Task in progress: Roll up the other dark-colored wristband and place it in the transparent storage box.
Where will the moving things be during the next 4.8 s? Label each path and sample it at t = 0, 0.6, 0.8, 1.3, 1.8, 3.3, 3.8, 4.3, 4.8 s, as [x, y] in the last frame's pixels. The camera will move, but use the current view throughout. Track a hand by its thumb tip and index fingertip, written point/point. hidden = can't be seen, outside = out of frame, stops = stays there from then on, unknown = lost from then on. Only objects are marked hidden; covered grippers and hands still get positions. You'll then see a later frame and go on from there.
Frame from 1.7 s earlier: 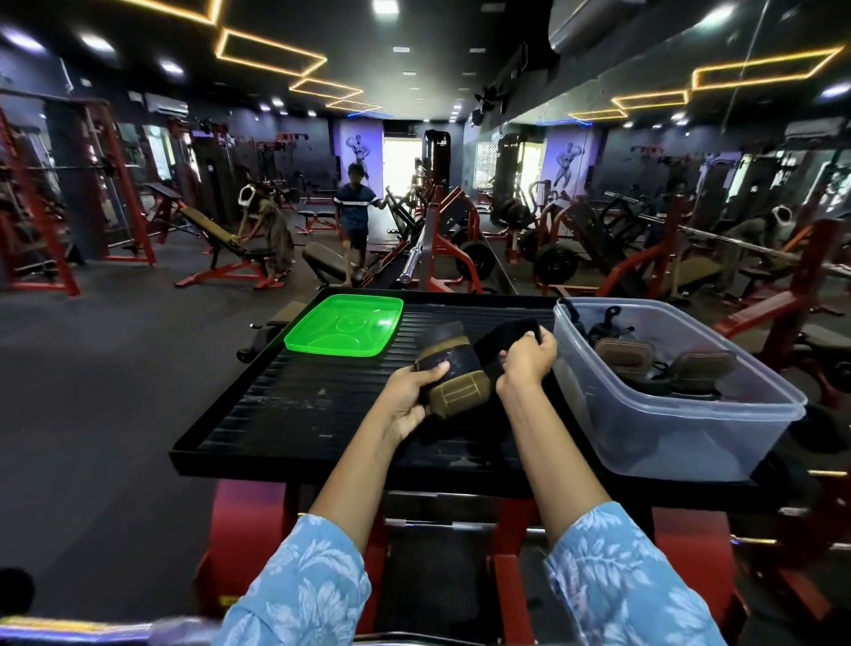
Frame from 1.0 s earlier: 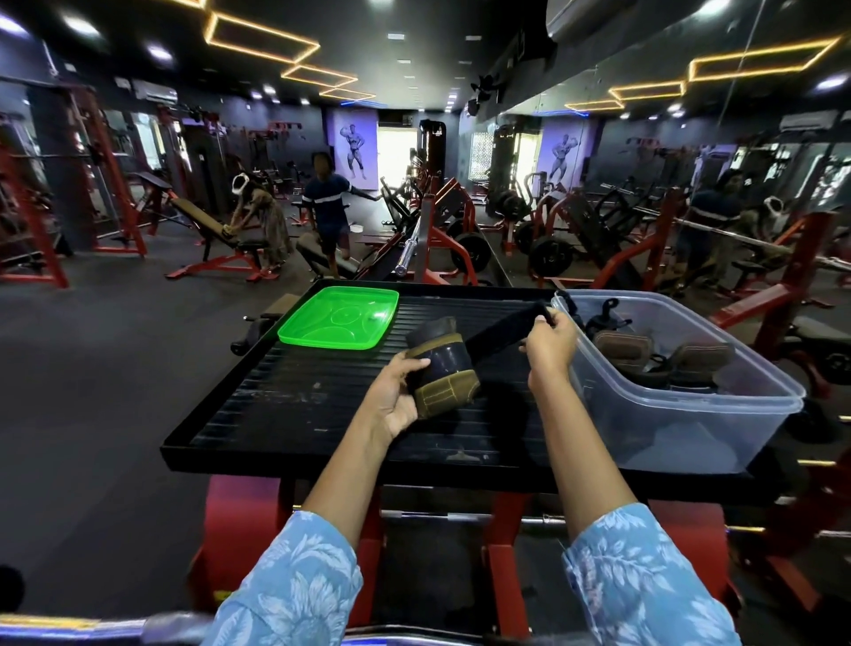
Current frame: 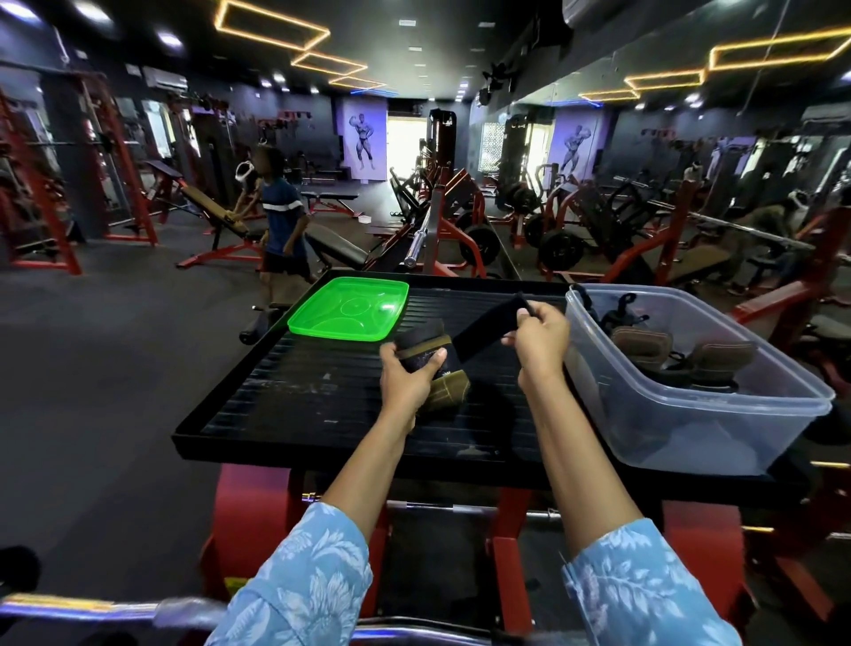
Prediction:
black and olive wristband: [436, 365] [439, 371] [437, 371] [428, 372] [428, 382] [461, 375] [467, 384] [462, 393] [476, 399]
left hand: [445, 352]/[410, 345] [439, 346]/[410, 350] [437, 345]/[408, 350] [423, 355]/[405, 356] [409, 345]/[407, 366] [409, 340]/[428, 363] [427, 324]/[442, 360] [423, 331]/[423, 354] [446, 338]/[449, 364]
right hand: [524, 314]/[514, 307] [529, 302]/[520, 294] [512, 303]/[502, 297] [447, 352]/[436, 349] [445, 375]/[438, 369] [500, 338]/[474, 364] [507, 325]/[478, 360] [460, 330]/[463, 346] [460, 350]/[460, 349]

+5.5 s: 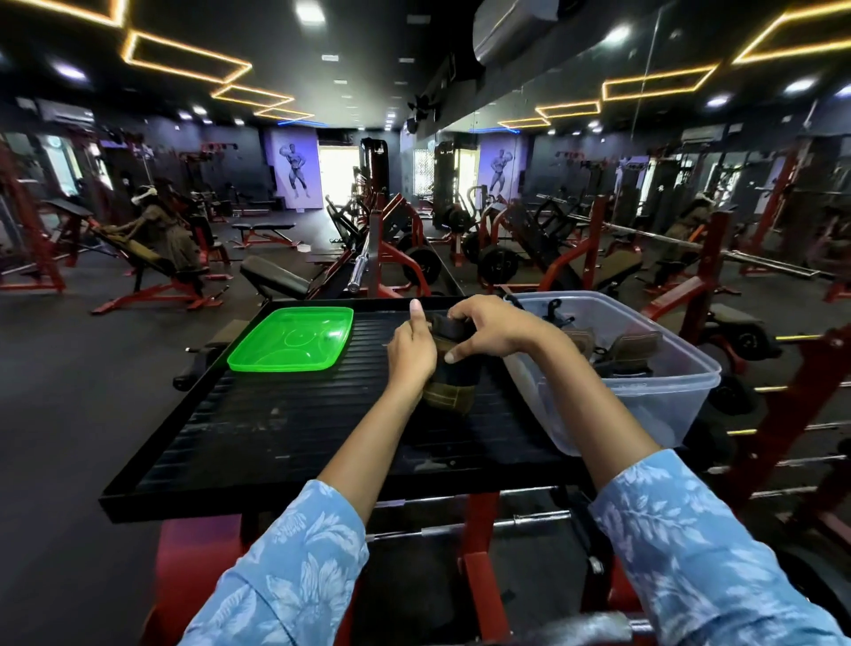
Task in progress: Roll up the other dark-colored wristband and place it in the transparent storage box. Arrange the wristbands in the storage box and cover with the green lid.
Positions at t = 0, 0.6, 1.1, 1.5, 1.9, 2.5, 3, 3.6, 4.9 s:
black and olive wristband: [452, 368] [610, 273] [656, 338] [644, 359] [631, 362] [629, 362] [632, 362] [635, 363] hidden
transparent storage box: [614, 372] [614, 372] [614, 372] [614, 372] [614, 372] [614, 372] [614, 372] [609, 379] [409, 375]
left hand: [411, 300]/[433, 326] [558, 297]/[562, 302] [601, 380]/[585, 368] [583, 376]/[581, 362] [589, 380]/[584, 366] [590, 374]/[589, 364] [609, 381]/[595, 358] [628, 329]/[602, 319] [406, 318]/[421, 321]
right hand: [443, 361]/[451, 345] [621, 274]/[620, 246] [676, 333]/[671, 312] [676, 372]/[651, 357] [667, 377]/[642, 371] [660, 389]/[642, 369] [656, 376]/[632, 354] [648, 320]/[658, 339] [433, 368]/[438, 380]

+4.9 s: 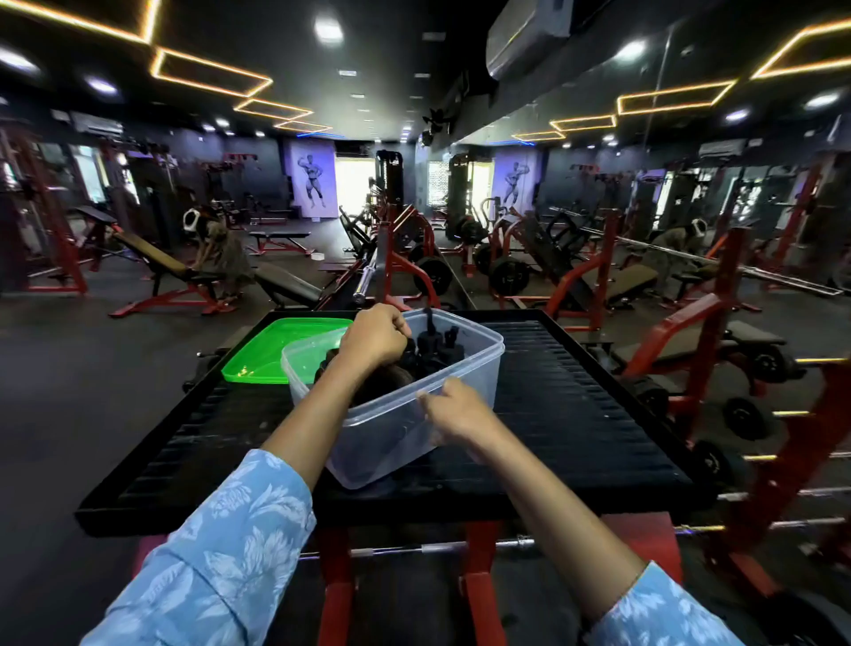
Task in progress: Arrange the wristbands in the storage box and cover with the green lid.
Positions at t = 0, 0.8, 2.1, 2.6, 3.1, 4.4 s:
left hand: [394, 336]/[408, 340] [356, 342]/[365, 344] [360, 336]/[361, 341] [362, 339]/[361, 344] [362, 338]/[361, 343] [235, 340]/[245, 334]
right hand: [417, 390]/[423, 402] [415, 400]/[448, 386] [409, 389]/[417, 392] [408, 370]/[419, 354] [410, 379]/[423, 355] [276, 348]/[299, 333]

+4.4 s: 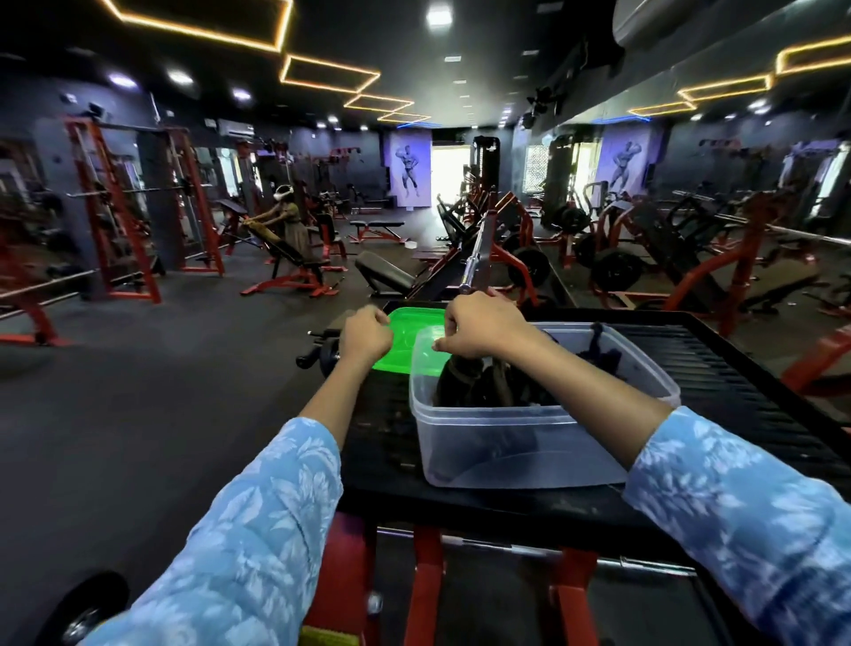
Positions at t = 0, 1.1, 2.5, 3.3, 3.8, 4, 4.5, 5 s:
green plastic lid: [410, 340] [398, 292] [526, 367] [518, 368] stops
left hand: [379, 329]/[387, 324] [386, 279]/[387, 273] [451, 337]/[409, 326] [428, 333]/[406, 338] [492, 321]/[457, 318] [485, 312]/[451, 321] stops
right hand: [429, 342]/[448, 328] [426, 340]/[436, 339] [570, 321]/[583, 313] [537, 319]/[568, 307] [574, 312]/[590, 313] stops

